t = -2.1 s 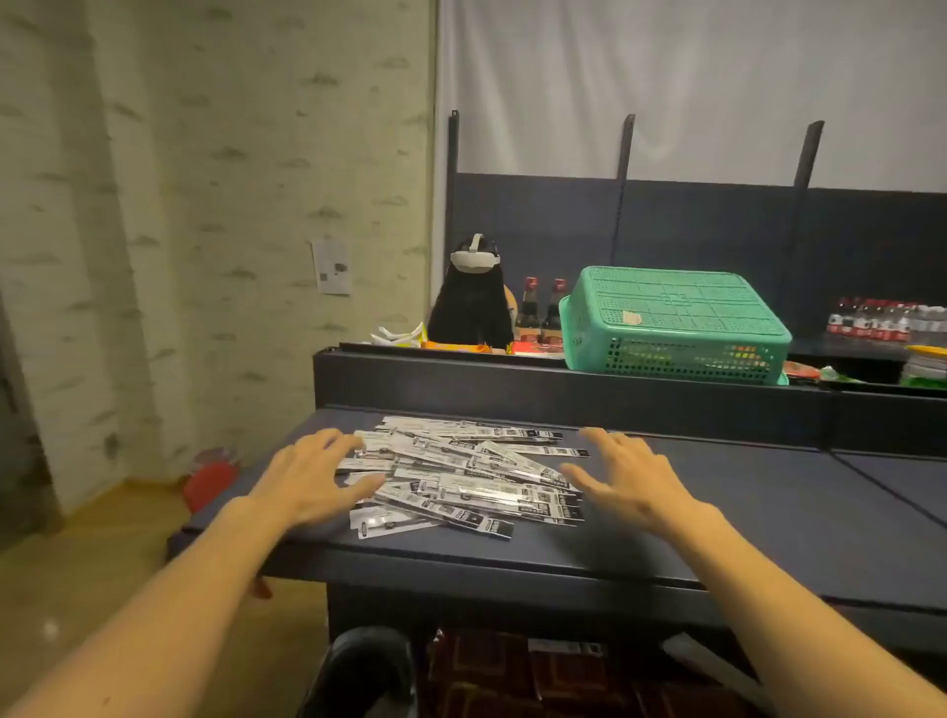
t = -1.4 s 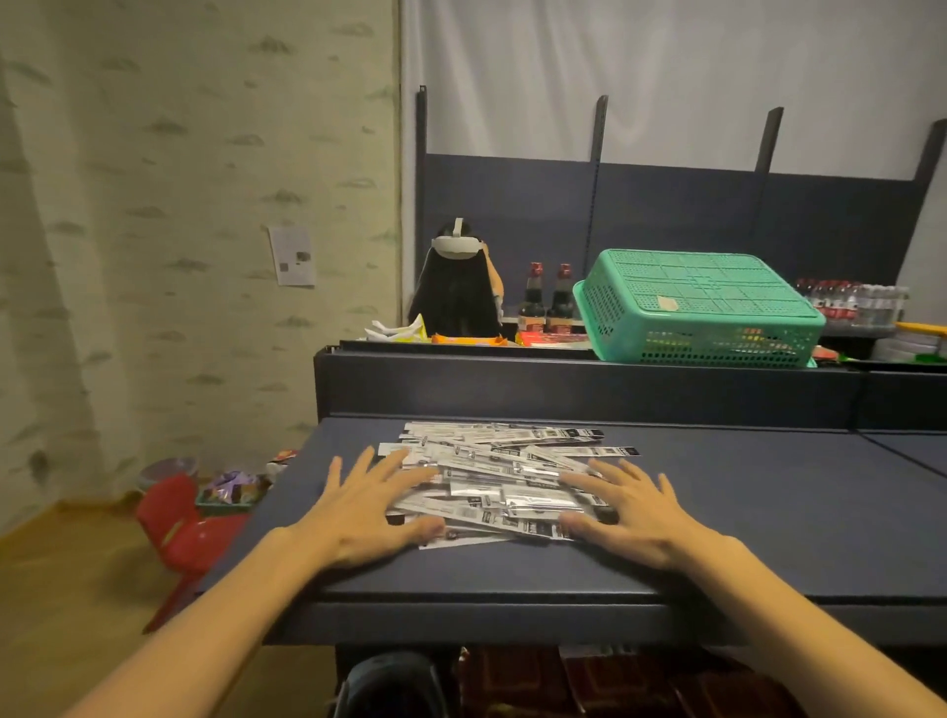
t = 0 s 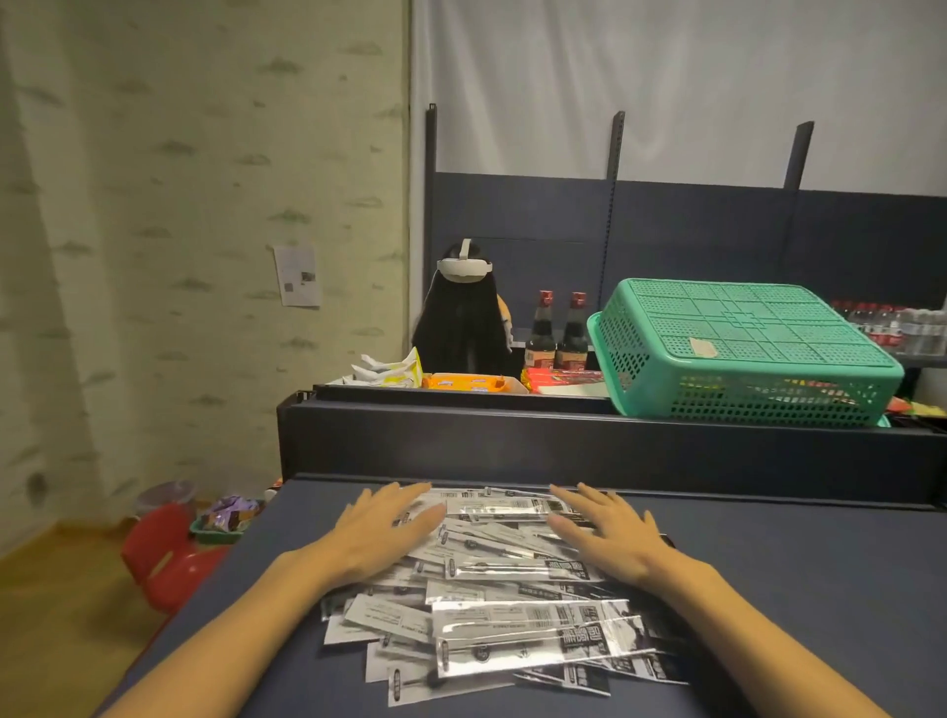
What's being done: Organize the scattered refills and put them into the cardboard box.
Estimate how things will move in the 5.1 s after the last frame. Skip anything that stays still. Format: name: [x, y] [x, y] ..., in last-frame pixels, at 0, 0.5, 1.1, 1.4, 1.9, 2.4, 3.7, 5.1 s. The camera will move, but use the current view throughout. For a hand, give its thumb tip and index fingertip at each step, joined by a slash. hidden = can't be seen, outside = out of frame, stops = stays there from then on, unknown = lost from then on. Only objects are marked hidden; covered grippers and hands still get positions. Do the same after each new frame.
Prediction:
pile of packaged pen refills: [496, 585] [492, 586] [503, 584] [503, 584] [492, 581] [509, 580] [509, 565] [509, 565]
small bunch of packaged pen refills: hidden hidden hidden hidden hidden hidden [512, 599] [499, 513]
left hand: [445, 508]/[430, 482] [454, 505]/[425, 474] [458, 534]/[442, 496] [427, 566]/[413, 519] [479, 616]/[447, 535] [551, 702]/[541, 563] [535, 650]/[531, 583] [501, 520]/[515, 491]
right hand: [548, 514]/[545, 486] [512, 512]/[511, 485] [551, 526]/[550, 501] [602, 580]/[598, 529] [519, 610]/[534, 540] [613, 565]/[602, 518] [697, 577]/[685, 540] [682, 556]/[684, 531]

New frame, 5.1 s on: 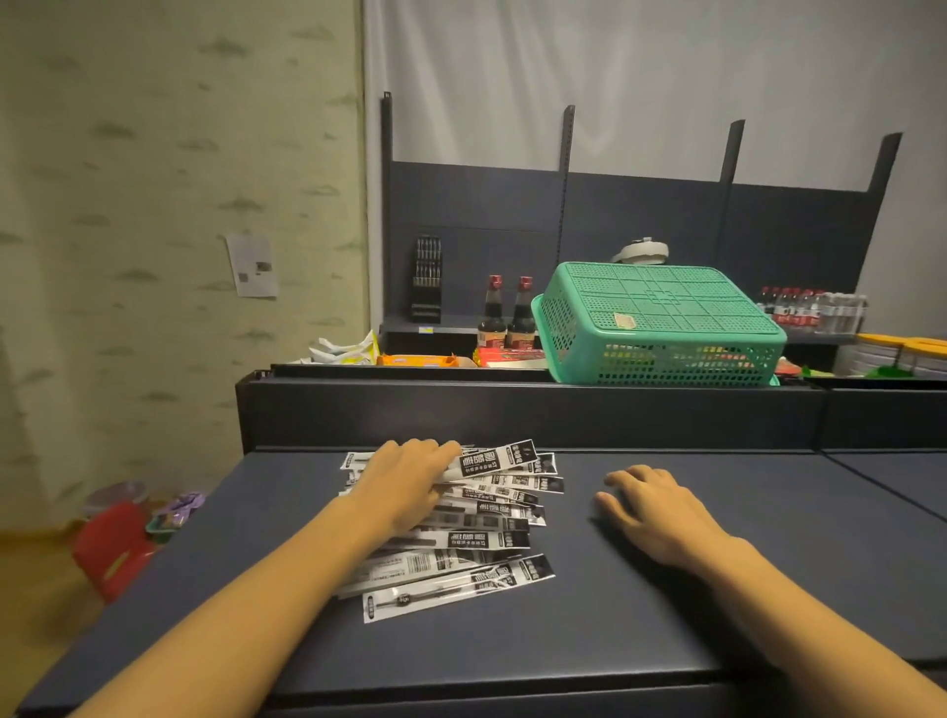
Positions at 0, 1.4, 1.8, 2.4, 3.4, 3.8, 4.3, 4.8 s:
small bunch of packaged pen refills: [444, 466] [844, 493] outside outside outside outside stops
left hand: [444, 470]/[457, 446] [790, 495]/[768, 470] [946, 504]/[892, 475] outside outside outside outside outside
right hand: [598, 493]/[603, 475] outside outside outside outside outside outside outside

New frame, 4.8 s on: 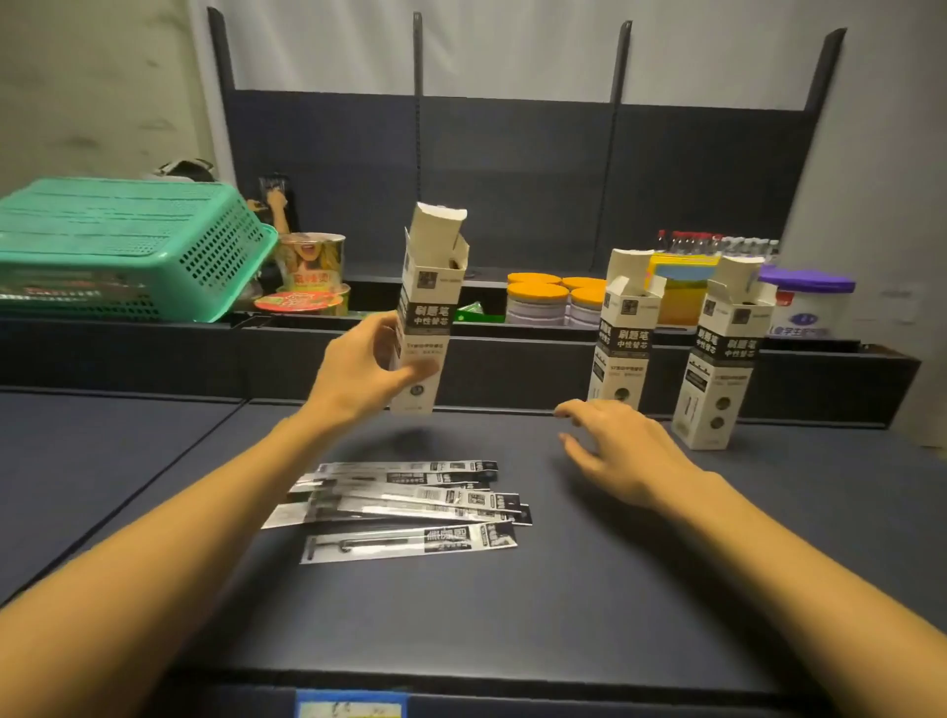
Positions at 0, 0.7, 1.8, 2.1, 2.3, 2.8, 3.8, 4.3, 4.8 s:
white and black cardboard refill box: [426, 318] [332, 370] [353, 368] [360, 374] [361, 371] [357, 371] [351, 372] [343, 371] [343, 364]
packaged pen refill: hidden [394, 480] [433, 337] [406, 348] [403, 360] hidden hidden hidden hidden
packaged pen refill: hidden [418, 495] [418, 495] [418, 495] [418, 495] [418, 495] [400, 459] [413, 351] [430, 338]
left hand: [436, 363]/[414, 325] [320, 405]/[305, 347] [319, 408]/[306, 347] [325, 413]/[315, 351] [325, 414]/[315, 354] [325, 412]/[310, 352] [320, 410]/[305, 351] stops
right hand: [557, 432]/[551, 401] [443, 483]/[450, 470] [464, 336]/[451, 330] [431, 351]/[429, 336] [418, 372]/[409, 359] [417, 384]/[405, 367] [455, 459]/[447, 459] [470, 348]/[461, 342] [475, 338]/[480, 332]

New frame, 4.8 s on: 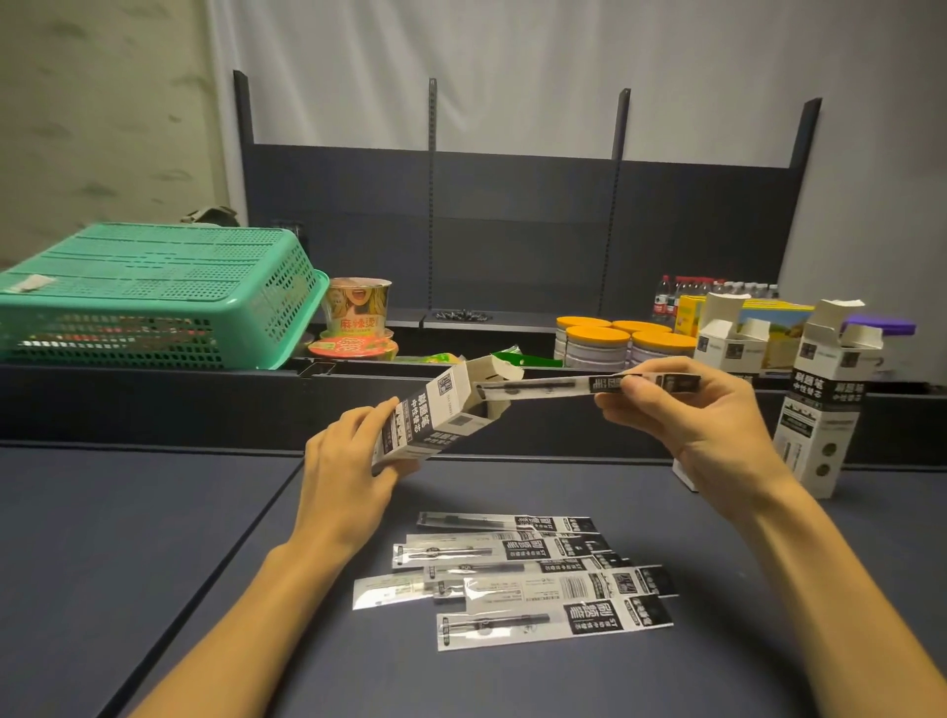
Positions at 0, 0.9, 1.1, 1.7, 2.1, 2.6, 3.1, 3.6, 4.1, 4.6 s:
white and black cardboard refill box: [438, 413] [461, 430] [469, 440] [446, 421] [445, 422] [442, 419] [449, 422] [458, 425] [446, 421] [450, 419]
packaged pen refill: [584, 386] [535, 423] hidden hidden hidden hidden hidden hidden hidden hidden
packaged pen refill: [500, 549] [500, 549] [500, 549] [494, 552] [492, 533] [595, 390] [547, 398] [520, 423] hidden hidden
left hand: [412, 460]/[393, 397] [427, 474]/[418, 408] [433, 480]/[427, 411] [408, 463]/[394, 402] [411, 464]/[396, 403] [406, 466]/[394, 403] [415, 466]/[400, 403] [424, 471]/[412, 406] [412, 465]/[400, 402] [415, 465]/[401, 402]
right hand: [632, 386]/[621, 379] [538, 441]/[523, 427] [528, 469]/[492, 448] [549, 556]/[540, 533] [549, 527]/[564, 525] [669, 362]/[666, 361] [584, 401]/[572, 388] [539, 444]/[526, 423] [551, 438]/[526, 427] [557, 545]/[546, 523]

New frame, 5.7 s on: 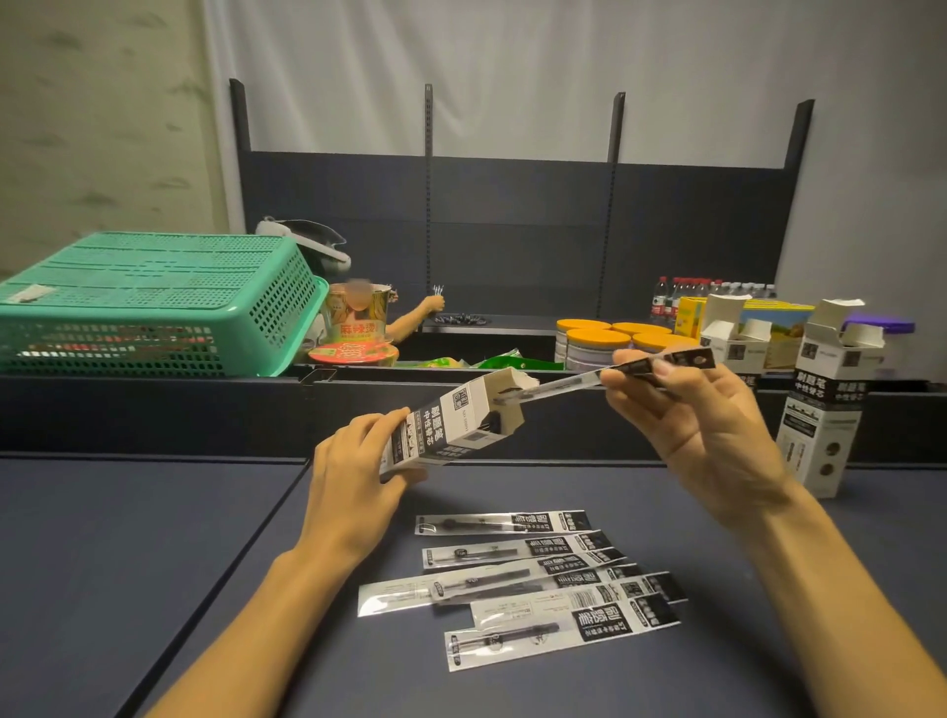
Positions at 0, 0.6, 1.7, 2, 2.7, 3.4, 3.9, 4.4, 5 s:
white and black cardboard refill box: [451, 422] [461, 434] [452, 424] [449, 422] [446, 417] [463, 430] [467, 433] [479, 443] [453, 424]
packaged pen refill: [607, 376] [546, 414] hidden hidden hidden hidden hidden hidden hidden
packaged pen refill: [503, 523] [503, 523] [503, 523] [502, 522] [611, 370] [568, 394] [544, 409] hidden hidden
left hand: [420, 471]/[403, 408] [423, 478]/[412, 413] [419, 472]/[404, 408] [417, 470]/[401, 407] [415, 469]/[400, 406] [432, 476]/[417, 410] [434, 478]/[423, 411] [442, 485]/[436, 417] [422, 468]/[404, 405]
right hand: [659, 364]/[648, 354] [559, 434]/[550, 407] [558, 510]/[551, 484] [553, 513]/[569, 515] [676, 358]/[670, 352] [600, 397]/[592, 394] [547, 430]/[541, 396] [527, 462]/[495, 435] [562, 514]/[549, 498]

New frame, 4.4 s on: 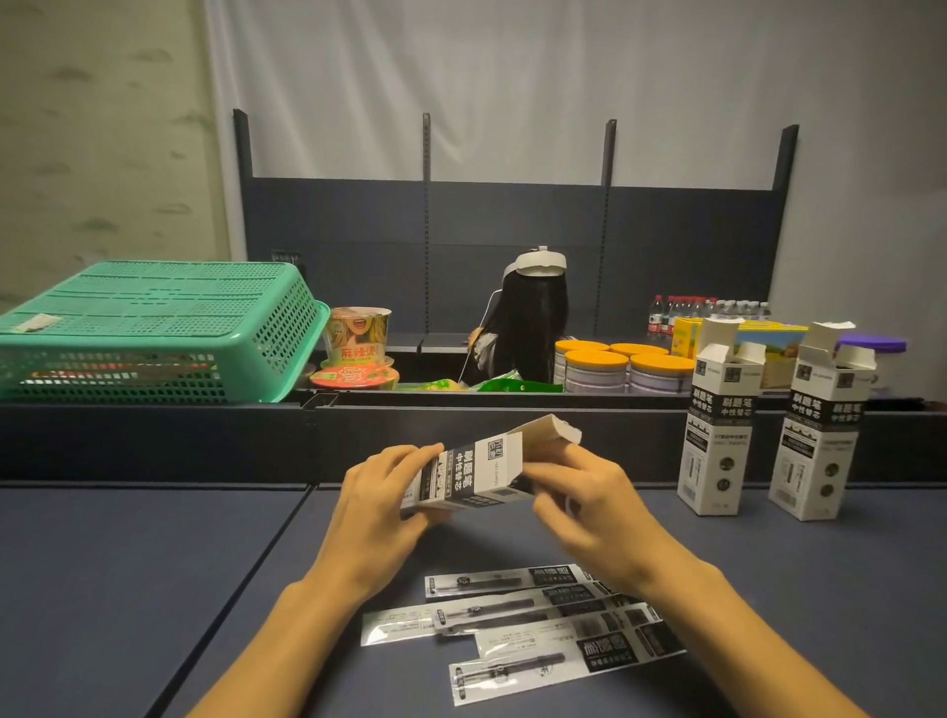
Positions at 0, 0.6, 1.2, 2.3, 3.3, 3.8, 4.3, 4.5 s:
white and black cardboard refill box: [481, 468] [455, 449] [445, 443] [456, 456] [471, 468] [455, 455] [446, 448] [445, 447]
packaged pen refill: [516, 579] [516, 579] [531, 523] [547, 429] hidden hidden hidden hidden
left hand: [445, 511]/[438, 442] [424, 494]/[406, 430] [419, 492]/[398, 431] [426, 500]/[413, 437] [436, 508]/[429, 442] [424, 500]/[413, 436] [413, 491]/[401, 433] [413, 491]/[400, 433]
right hand: [530, 488]/[498, 461] [565, 539]/[552, 522] [562, 488]/[567, 490] [570, 431]/[559, 418] [541, 479]/[515, 450] [552, 481]/[506, 438] [580, 607]/[573, 574] [575, 594]/[578, 578]

